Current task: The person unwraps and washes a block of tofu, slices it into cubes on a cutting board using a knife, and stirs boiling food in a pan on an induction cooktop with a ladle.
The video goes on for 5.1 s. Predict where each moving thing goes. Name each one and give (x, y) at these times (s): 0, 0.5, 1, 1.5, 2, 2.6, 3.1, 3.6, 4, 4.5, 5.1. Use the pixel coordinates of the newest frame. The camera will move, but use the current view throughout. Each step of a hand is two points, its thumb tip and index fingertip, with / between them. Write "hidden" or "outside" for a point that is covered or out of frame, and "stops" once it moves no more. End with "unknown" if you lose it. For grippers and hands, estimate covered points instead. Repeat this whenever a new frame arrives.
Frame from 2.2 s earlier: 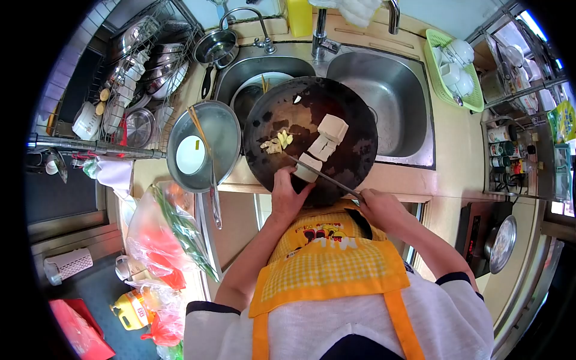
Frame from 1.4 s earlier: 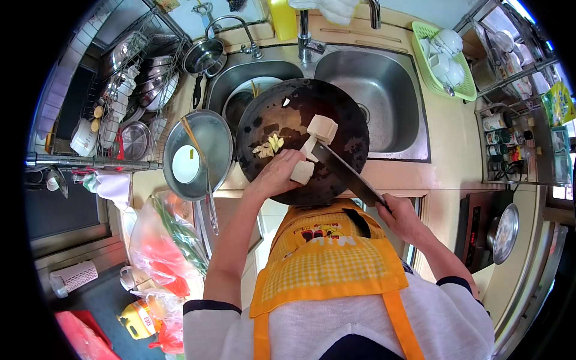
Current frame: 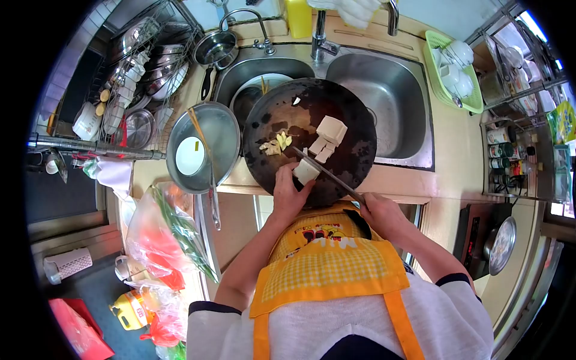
steel cleaver: (329, 175) (326, 172) (323, 178) (320, 179) (330, 185) (363, 187) (389, 138) (362, 109) (369, 125) stops
small sliced block of tofu: (306, 171) (305, 170) (305, 169) (305, 169) (310, 167) (324, 155) (311, 174) stops
left hand: (311, 182)/(299, 165) (311, 182)/(298, 167) (307, 183)/(292, 169) (305, 185)/(290, 174) (302, 179)/(291, 170) (326, 164)/(325, 157) (325, 146)/(323, 144) (325, 126)/(323, 120) (389, 181)/(399, 174) (418, 306)/(430, 303) (417, 316)/(425, 314)
right hand: (362, 207)/(368, 203) (358, 199)/(364, 199) (353, 203)/(358, 201) (351, 209)/(357, 207) (366, 210)/(367, 196) (394, 211)/(393, 192) (394, 155)/(392, 165) (358, 140)/(359, 137) (418, 250)/(427, 244) outside outside

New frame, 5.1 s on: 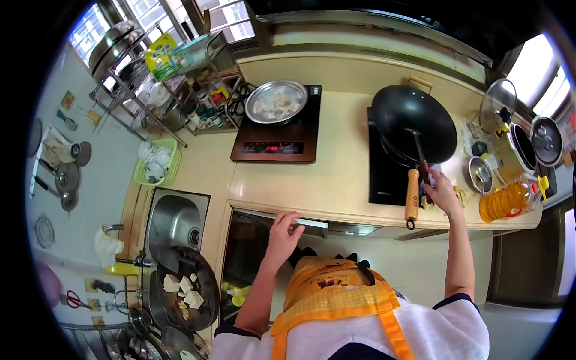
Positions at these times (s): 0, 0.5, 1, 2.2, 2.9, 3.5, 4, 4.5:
steel ladle: (63, 147) (63, 147) (63, 147) (63, 147) (54, 174) (56, 150) (206, 119) (262, 89)
left hand: (301, 227)/(300, 216) (226, 179)/(224, 171) (171, 194)/(168, 191) (161, 189)/(159, 184) (58, 178)/(58, 179) (52, 146)/(53, 143) (223, 143)/(225, 132) (243, 165)/(244, 156)
right hand: (427, 186)/(430, 170) (292, 172)/(289, 156) (227, 190)/(225, 181) (246, 189)/(247, 185) (191, 196)/(189, 192) (189, 190)/(194, 188) (243, 110)/(243, 121) (279, 102)/(276, 96)

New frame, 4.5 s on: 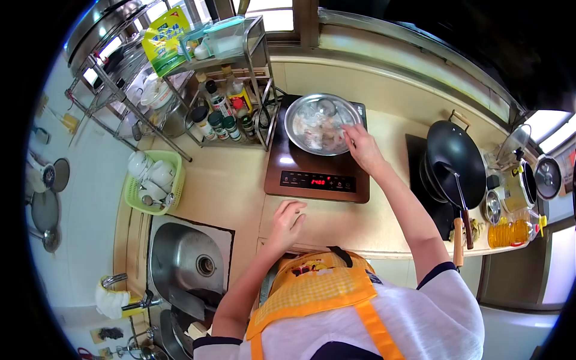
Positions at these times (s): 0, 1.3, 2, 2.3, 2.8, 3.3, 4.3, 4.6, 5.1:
steel ladle: (337, 120) (331, 145) (319, 134) (346, 145) (355, 145) (354, 142) (321, 134) (317, 123) (311, 114)
left hand: (302, 216)/(305, 205) (291, 221)/(292, 213) (291, 230)/(292, 222) (287, 232)/(289, 225) (289, 234)/(290, 228) (288, 232)/(289, 225) (276, 236)/(276, 229) (276, 239)/(276, 232) (278, 248)/(278, 240)
right hand: (348, 135)/(344, 127) (362, 169)/(348, 163) (341, 157)/(324, 149) (375, 171)/(362, 164) (371, 173)/(364, 161) (365, 168)/(360, 158) (327, 133)/(326, 135) (326, 108)/(328, 115) (331, 94)/(326, 101)

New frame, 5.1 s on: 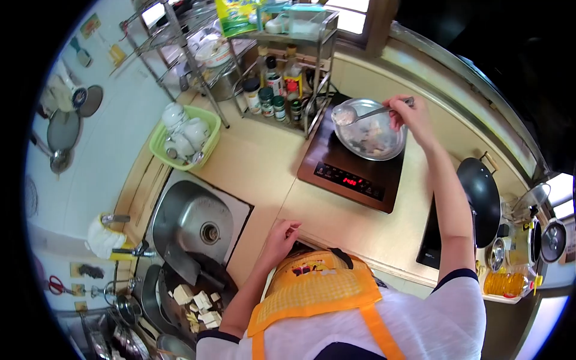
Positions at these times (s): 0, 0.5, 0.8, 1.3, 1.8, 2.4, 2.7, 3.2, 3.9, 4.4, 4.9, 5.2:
steel ladle: (367, 114) (206, 204) (214, 201) (381, 173) (389, 172) (394, 177) (387, 175) (395, 172) (376, 149) (381, 146) (373, 126) (380, 136)
left hand: (296, 232)/(298, 225) (276, 250)/(275, 240) (287, 239)/(287, 234) (378, 192)/(388, 196) (386, 185)/(385, 193) (391, 190)/(391, 200) (385, 188)/(386, 198) (395, 192)/(397, 197) (372, 161)/(381, 166) (356, 150)/(356, 152) (360, 144)/(360, 146) (360, 145)/(361, 146)
right hand: (393, 102)/(386, 107) (223, 206)/(211, 201) (239, 227)/(233, 219) (372, 218)/(385, 200) (463, 272)/(465, 274) (458, 265)/(465, 267) (464, 281)/(471, 279) (395, 243)/(410, 226) (370, 185)/(368, 163) (382, 175)/(378, 160) (376, 147)/(373, 135) (392, 162)/(386, 151)

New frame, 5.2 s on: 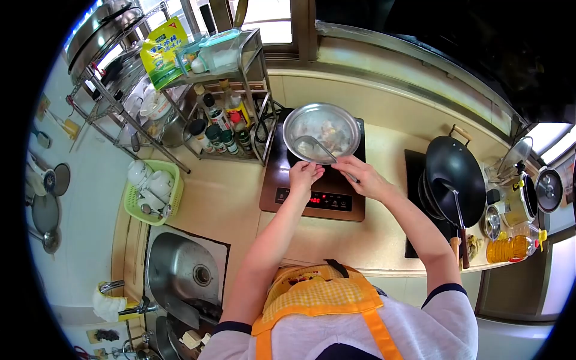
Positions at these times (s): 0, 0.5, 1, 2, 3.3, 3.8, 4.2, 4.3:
steel ladle: (326, 151) (341, 151) (330, 155) (187, 255) (322, 143) (310, 124) (304, 121) (296, 126)
left hand: (313, 162)/(314, 162) (302, 197)/(302, 193) (273, 226)/(273, 221) (251, 266)/(251, 262) (263, 256)/(263, 252) (257, 259)/(256, 254) stops
right hand: (345, 174)/(335, 166) (359, 163)/(353, 157) (345, 152)/(342, 151) (205, 271)/(197, 267) (324, 128)/(331, 135) (309, 95)/(310, 102) (320, 91)/(319, 98) (314, 94)/(313, 100)

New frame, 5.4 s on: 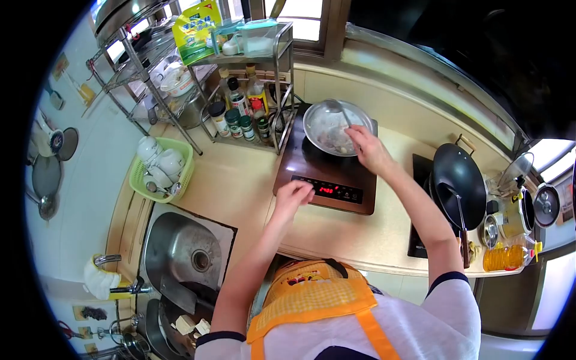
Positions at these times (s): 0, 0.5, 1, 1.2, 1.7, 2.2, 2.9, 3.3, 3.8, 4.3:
steel ladle: (346, 117) (359, 129) (359, 125) (359, 122) (347, 139) (344, 152) (346, 116) (362, 133) (351, 146) (354, 124)
left hand: (308, 186)/(310, 188) (323, 150)/(323, 152) (323, 150)/(323, 152) (326, 153)/(325, 154) (315, 153)/(316, 151) (324, 149)/(320, 147) stops
right hand: (356, 143)/(347, 130) (369, 135)/(365, 132) (375, 111)/(370, 115) (370, 115)/(366, 119) (360, 169)/(352, 158) (358, 184)/(351, 173) (354, 139)/(346, 129) (374, 151)/(367, 140) (372, 173)/(360, 160) (362, 146)/(353, 134)

